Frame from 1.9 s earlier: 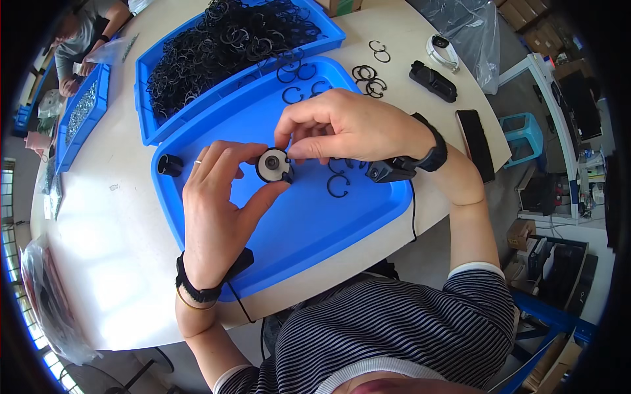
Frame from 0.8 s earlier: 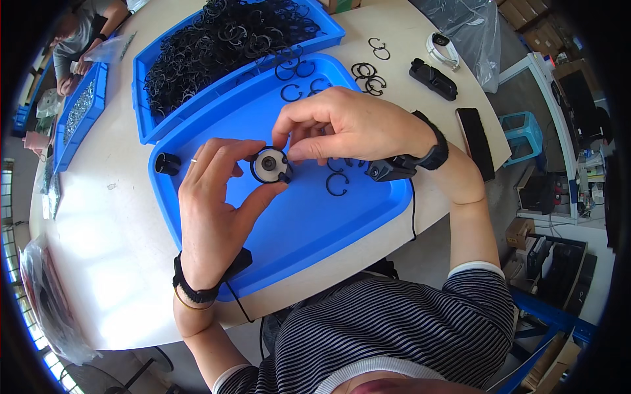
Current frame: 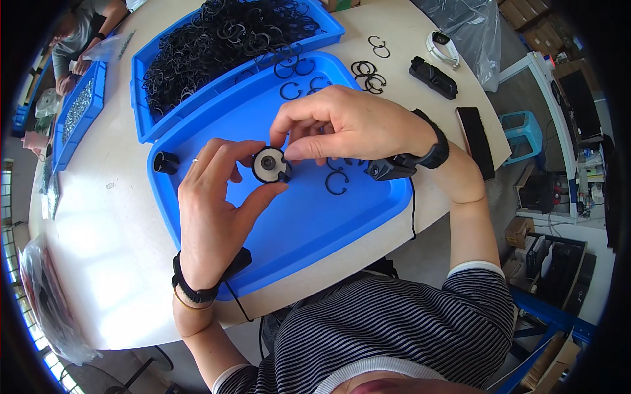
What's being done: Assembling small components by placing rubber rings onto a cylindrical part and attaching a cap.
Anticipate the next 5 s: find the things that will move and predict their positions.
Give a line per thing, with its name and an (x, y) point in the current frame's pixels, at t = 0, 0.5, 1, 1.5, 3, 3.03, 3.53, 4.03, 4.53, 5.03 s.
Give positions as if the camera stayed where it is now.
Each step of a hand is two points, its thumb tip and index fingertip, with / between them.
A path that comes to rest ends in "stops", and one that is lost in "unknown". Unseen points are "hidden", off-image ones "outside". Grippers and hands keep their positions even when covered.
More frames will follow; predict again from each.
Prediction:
black C-shaped ring: (269, 164) (270, 164) (262, 164) (348, 40) hidden hidden hidden hidden hidden hidden
black C-shaped ring: (336, 182) (336, 182) (336, 182) (336, 182) (337, 184) (336, 179) hidden hidden hidden (241, 178)
left hand: (279, 188)/(261, 153) (278, 189)/(263, 150) (274, 190)/(256, 149) (265, 194)/(235, 138) (251, 192)/(232, 152) (249, 192)/(232, 153) (239, 194)/(227, 163) (234, 194)/(227, 164) (228, 207)/(233, 190) (242, 194)/(241, 191)
right hand: (290, 159)/(281, 149) (290, 158)/(281, 149) (284, 150)/(276, 140) (365, 40)/(366, 49) (349, 187)/(333, 165) (349, 186)/(332, 163) unknown

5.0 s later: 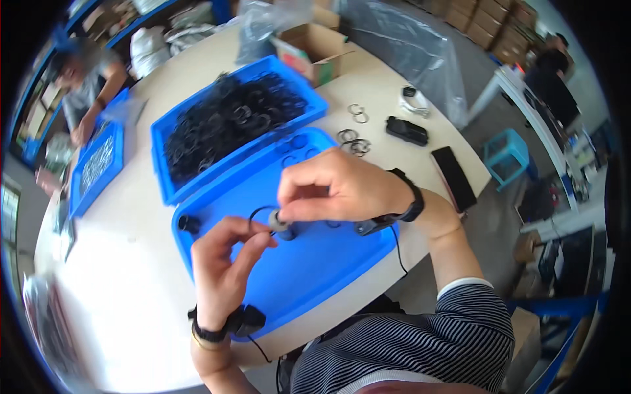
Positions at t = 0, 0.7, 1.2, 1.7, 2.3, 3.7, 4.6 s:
black C-shaped ring: (263, 221) (237, 218) (237, 224) (242, 220) (254, 217) (251, 214) hidden
left hand: (262, 237)/(261, 236) (260, 226)/(272, 225) (277, 238)/(264, 229) (281, 237)/(251, 199) (278, 236)/(262, 196) (268, 224)/(253, 196) (264, 231)/(246, 192)
right hand: (284, 224)/(286, 209) (279, 207)/(288, 213) (280, 224)/(282, 209) (283, 198)/(288, 200) (277, 201)/(283, 201) (281, 217)/(279, 210) (364, 220)/(362, 210)

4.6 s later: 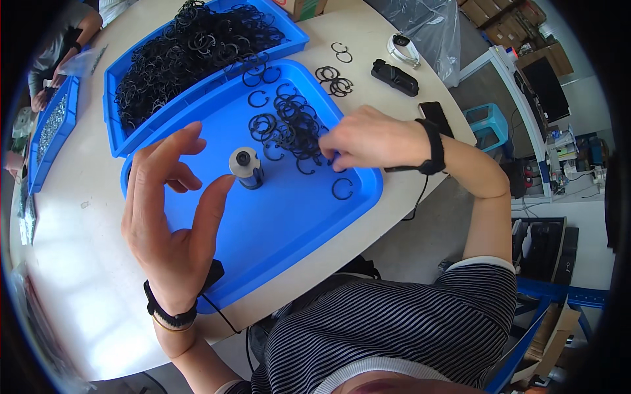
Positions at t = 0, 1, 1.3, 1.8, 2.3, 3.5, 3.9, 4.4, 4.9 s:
black C-shaped ring: hidden (288, 112) (262, 123) (232, 148) (231, 150) (242, 164) (243, 164) (243, 166) hidden
left hand: (221, 180)/(196, 126) (217, 172)/(202, 136) (218, 171)/(211, 135) (220, 172)/(207, 127) (233, 178)/(221, 122) (245, 188)/(228, 150) (247, 189)/(228, 152) (248, 188)/(230, 155) (242, 203)/(221, 136)
right hand: (342, 168)/(341, 157) (294, 117)/(298, 112) (278, 119)/(272, 100) (248, 140)/(234, 113) (245, 137)/(230, 110) (254, 150)/(246, 140) (255, 152)/(246, 143) (254, 150)/(248, 142) (272, 89)/(272, 79)

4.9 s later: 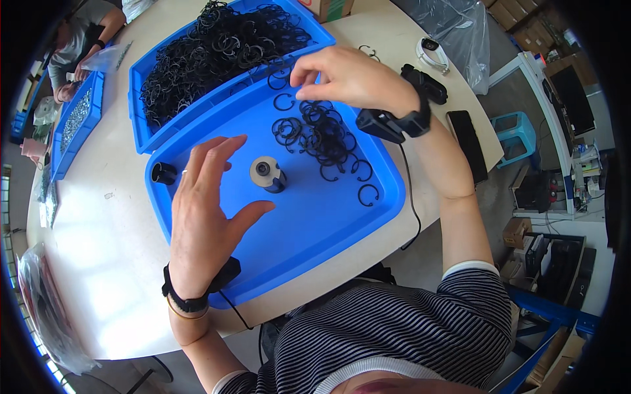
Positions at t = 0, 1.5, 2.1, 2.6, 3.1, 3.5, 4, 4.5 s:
black C-shaped ring: (284, 101) (263, 150) (248, 168) (241, 160) (245, 174) (255, 156) (251, 161) (260, 172)
left hand: (264, 207)/(244, 142) (237, 181)/(221, 132) (239, 182)/(233, 150) (252, 193)/(232, 131) (252, 191)/(231, 149) (260, 192)/(237, 131) (254, 187)/(241, 138) (266, 195)/(250, 158)
right hand: (297, 94)/(297, 83) (289, 143)/(285, 143) (270, 166)/(272, 158) (259, 146)/(259, 153) (260, 189)/(260, 176) (265, 142)/(269, 149) (261, 151)/(271, 155) (266, 145)/(274, 144)

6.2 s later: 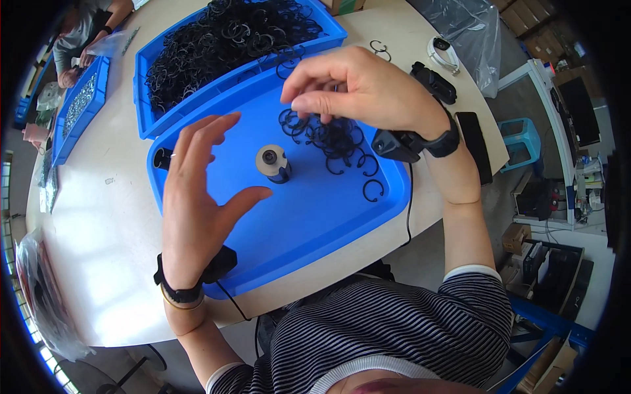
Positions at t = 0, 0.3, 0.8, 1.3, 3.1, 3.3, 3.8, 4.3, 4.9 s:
black C-shaped ring: hidden hidden (317, 115) (325, 93) (259, 146) (256, 143) (262, 143) (259, 141) (272, 158)
left hand: (263, 194)/(238, 120) (243, 184)/(219, 130) (245, 182)/(226, 136) (240, 170)/(229, 137) (240, 162)/(246, 128) (238, 160)/(244, 122) (261, 178)/(246, 108) (261, 171)/(251, 118) (278, 183)/(260, 139)
right hand: (299, 109)/(291, 104) (316, 117)/(318, 100) (314, 119)/(322, 107) (326, 91)/(333, 84) unknown

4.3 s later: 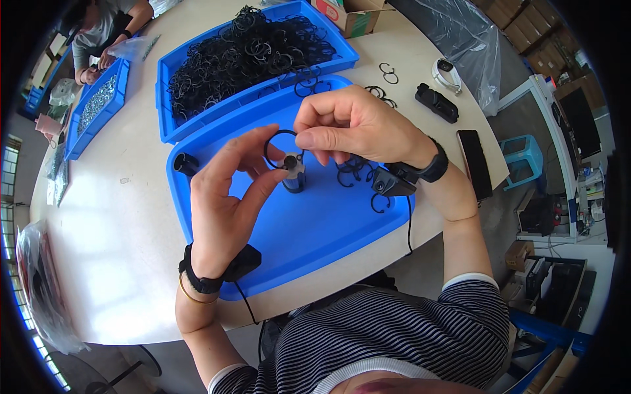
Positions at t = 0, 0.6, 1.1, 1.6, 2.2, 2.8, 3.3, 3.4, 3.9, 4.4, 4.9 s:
black C-shaped ring: (283, 150) (292, 166) (291, 167) (290, 170) (291, 172) hidden hidden hidden hidden hidden hidden
left hand: (282, 178)/(277, 129) (296, 189)/(283, 148) (298, 189)/(282, 153) (298, 191)/(280, 157) (298, 195)/(281, 160) (217, 270)/(178, 227) (194, 318)/(186, 308) (198, 318)/(191, 308) stops
right hand: (297, 142)/(304, 148) (296, 139)/(301, 142) (298, 152)/(298, 149) (299, 157)/(297, 151) (300, 159)/(297, 153) (317, 127)/(312, 122) (309, 218)/(282, 152) (310, 205)/(282, 155) (319, 190)/(298, 163) (318, 192)/(291, 156) (330, 191)/(293, 168)

